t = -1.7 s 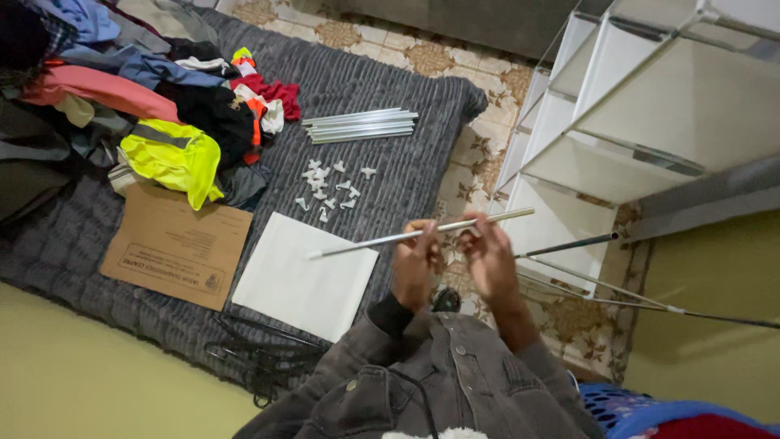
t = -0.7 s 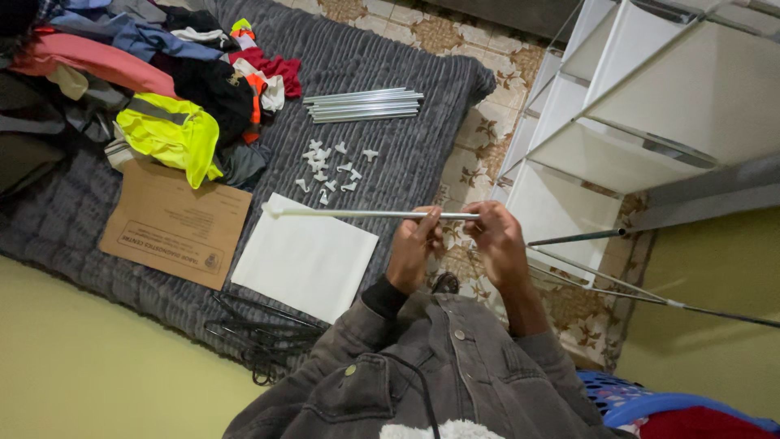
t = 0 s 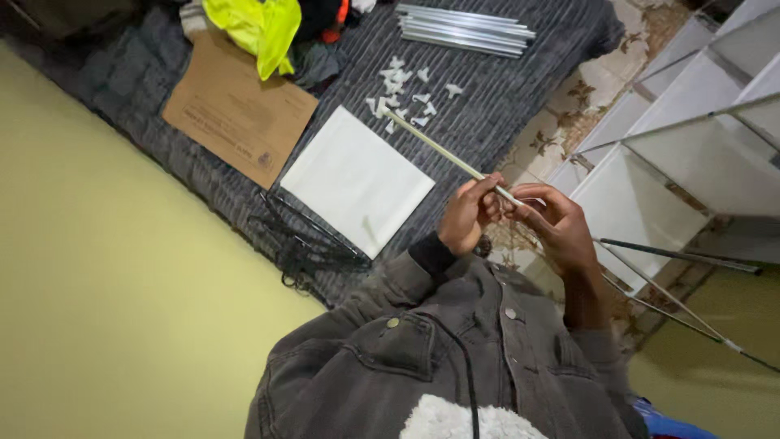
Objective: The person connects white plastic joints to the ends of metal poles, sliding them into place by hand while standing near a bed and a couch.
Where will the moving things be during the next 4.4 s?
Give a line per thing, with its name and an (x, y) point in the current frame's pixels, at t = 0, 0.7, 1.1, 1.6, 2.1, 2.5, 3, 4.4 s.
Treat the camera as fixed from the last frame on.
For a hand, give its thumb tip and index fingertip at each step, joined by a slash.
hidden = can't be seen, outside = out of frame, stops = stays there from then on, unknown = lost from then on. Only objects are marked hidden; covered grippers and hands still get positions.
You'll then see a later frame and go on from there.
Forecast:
silver metal pole with white end joint: (448, 155) (326, 167) (321, 163) (339, 143) (354, 137) (361, 140) (339, 157) (524, 91)
white plastic joint: (400, 113) (400, 113) (400, 113) (400, 113) (405, 107) (421, 135) (435, 154) (645, 204)
left hand: (490, 176)/(497, 186) (368, 160)/(380, 163) (358, 152)/(371, 152) (374, 130)/(386, 134) (382, 125)/(396, 131) (387, 132)/(402, 137) (370, 161)/(385, 170) (613, 167)/(613, 163)
right hand: (519, 208)/(515, 195) (439, 180)/(438, 176) (423, 160)/(421, 161) (408, 118)/(412, 111) (397, 113)/(401, 105) (414, 133)/(420, 132) (427, 151)/(425, 148) (649, 209)/(643, 198)

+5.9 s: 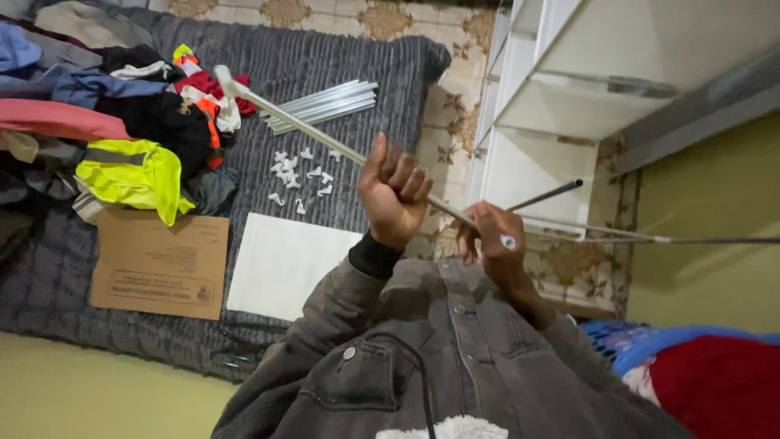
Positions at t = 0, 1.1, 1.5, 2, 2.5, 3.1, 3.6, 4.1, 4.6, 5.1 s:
silver metal pole with white end joint: (360, 160) (405, 182) (502, 173) (547, 193) (607, 194) (651, 184) (758, 207) (713, 192) (697, 184) (734, 193)
white plastic joint: (507, 241) (529, 196) (636, 196) (690, 205) (737, 220) outside outside outside outside hidden
U-shaped frame of dark and silver poles: (585, 234) (585, 234) (585, 234) (585, 234) (585, 234) (585, 234) (585, 234) (585, 234) (601, 219) (645, 223)
left hand: (377, 138)/(380, 177) (390, 154)/(401, 179) (371, 173)/(380, 153) (404, 157)/(425, 178) (451, 140)/(480, 167) (506, 156)/(524, 166) (627, 194)/(629, 182) (576, 184)/(590, 164) (566, 181)/(576, 159) (578, 149)/(588, 181)
right hand: (484, 205)/(459, 227) (525, 186)/(494, 191) (647, 191)/(610, 202) (721, 214)/(660, 210) (746, 221)/(712, 227) (775, 191)/(742, 200) (722, 197)/(681, 201) (613, 184)/(593, 191) (634, 170)/(618, 187) (660, 170)/(651, 176)

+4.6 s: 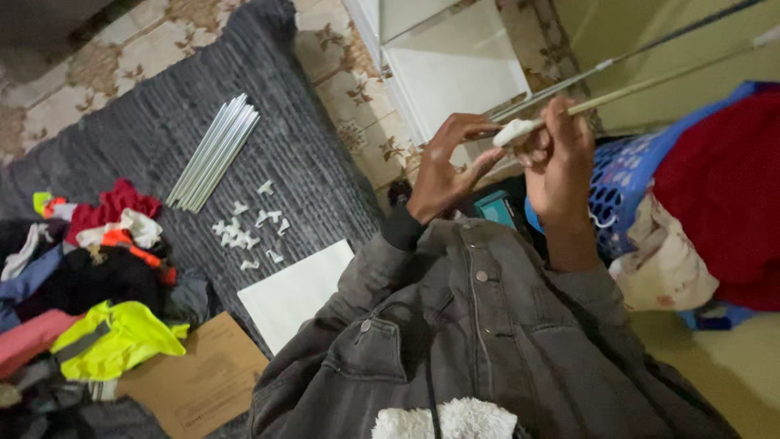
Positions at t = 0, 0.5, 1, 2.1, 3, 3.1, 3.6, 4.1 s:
silver metal pole with white end joint: (634, 87) (676, 72) (677, 50) (675, 57) (683, 68) (685, 70) (690, 74) (699, 75)
U-shaped frame of dark and silver poles: (542, 96) (590, 77) (492, 128) (612, 72) (628, 69) (630, 69) (634, 72) (640, 75)
left hand: (500, 153)/(496, 122) (493, 126)/(520, 132) (499, 114)/(514, 140) (503, 118)/(516, 138) (505, 125)/(516, 146) (505, 125)/(517, 146) (520, 127)/(523, 147) (533, 119)/(529, 138)
right hand: (561, 105)/(554, 127) (587, 86)/(579, 92) (583, 84)/(575, 92) (582, 85)/(574, 96) (584, 97)/(576, 106) (584, 96)/(576, 106) (578, 104)/(569, 112) (575, 106)/(570, 115)

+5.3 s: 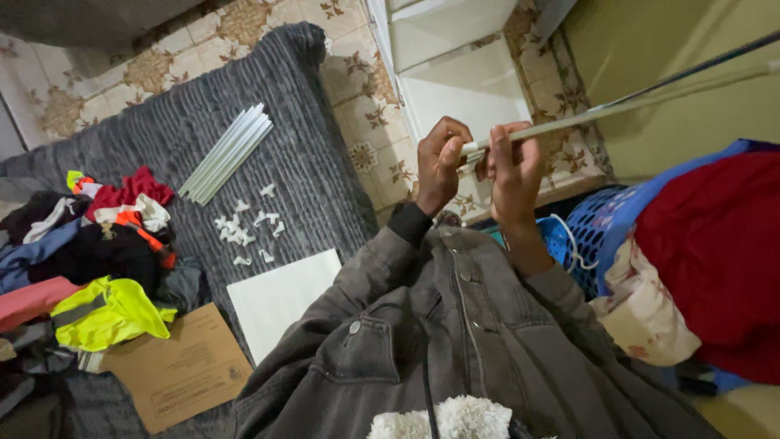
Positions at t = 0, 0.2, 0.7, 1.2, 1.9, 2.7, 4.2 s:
silver metal pole with white end joint: (619, 109) (604, 114) (565, 113) (470, 119) (465, 155) (460, 162) (486, 126)
white plastic joint: (774, 65) (744, 72) (676, 89) (618, 104) (602, 147) (605, 148) (618, 105)
U-shaped frame of dark and silver poles: (591, 112) (572, 117) (527, 137) (431, 170) (428, 178) (468, 194) (476, 158)
left hand: (453, 138)/(463, 141) (455, 135)/(467, 141) (435, 152)/(428, 139) (321, 151)/(320, 141) (355, 158)/(347, 143) (561, 189)/(552, 160) (586, 105)/(592, 108)
right hand: (496, 130)/(498, 140) (501, 131)/(498, 135) (482, 134)/(471, 129) (465, 142)/(452, 116) (480, 154)/(460, 150) (624, 180)/(618, 173) (621, 119)/(611, 112)

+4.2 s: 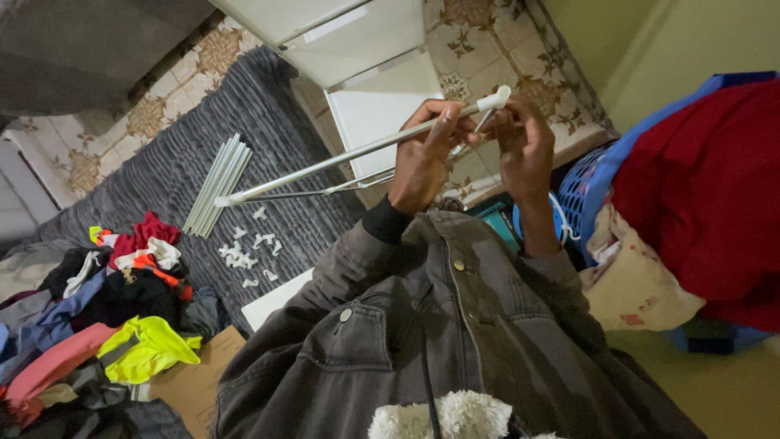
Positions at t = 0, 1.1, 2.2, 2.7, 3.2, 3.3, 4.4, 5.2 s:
silver metal pole with white end joint: (363, 150) (353, 150) (360, 159) stops
white plastic joint: (494, 100) (485, 98) (495, 108) (498, 113) (491, 118) (491, 118) (499, 113) (498, 111)
U-shaped frame of dark and silver poles: (380, 174) (373, 176) (371, 178) stops
left hand: (448, 112)/(464, 110) (436, 109)/(453, 110) (447, 122)/(458, 121) (445, 124)/(453, 126) (441, 129)/(450, 130) (442, 129)/(451, 130) (449, 124)/(456, 122) (442, 126)/(444, 109)
right hand: (499, 113)/(496, 105) (493, 118)/(496, 101) (507, 121)/(488, 107) (517, 103)/(492, 114) (507, 103)/(483, 115) (508, 102)/(484, 114) (519, 108)/(487, 122) (510, 104)/(497, 101)

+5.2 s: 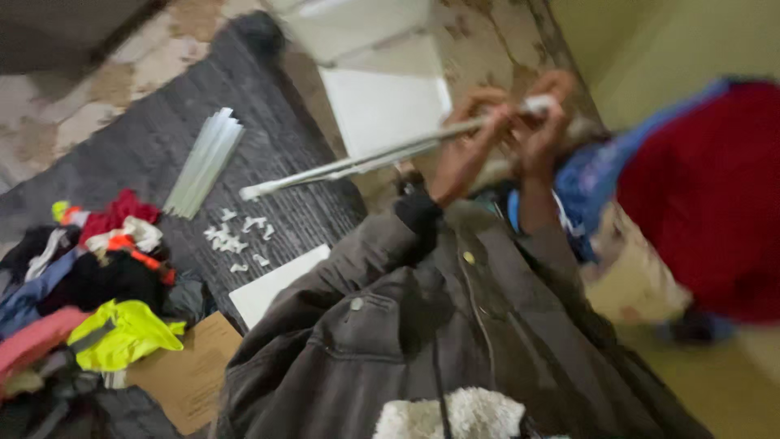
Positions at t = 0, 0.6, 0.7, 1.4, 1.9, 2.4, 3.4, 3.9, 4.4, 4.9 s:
silver metal pole with white end joint: (397, 149) (402, 150) (395, 153) (407, 149) (407, 149) (405, 149) (414, 149) (419, 150) (445, 137) (562, 119)
white plastic joint: (537, 106) (547, 106) (539, 116) (548, 115) (548, 115) (539, 119) (550, 117) (556, 118) (588, 95) (702, 58)
U-shaped frame of dark and silver poles: (384, 162) (395, 169) (390, 169) (406, 178) (406, 178) (389, 184) (392, 177) (388, 179) (401, 183) (478, 153)
left hand: (507, 118)/(507, 101) (446, 157)/(453, 153) (439, 160)/(447, 153) (360, 193)/(373, 202) (272, 228)/(282, 230) (228, 213)/(243, 201) (239, 200)/(267, 206) (243, 201)/(275, 204) (269, 210)/(293, 204) (406, 199)/(414, 208)
right hand: (563, 100)/(547, 96) (561, 105)/(547, 106) (552, 114)/(556, 110) (390, 186)/(396, 178) (342, 197)/(335, 190) (309, 197)/(308, 203) (289, 192)/(283, 196) (296, 195)/(290, 196) (327, 183)/(326, 184) (471, 154)/(466, 166)

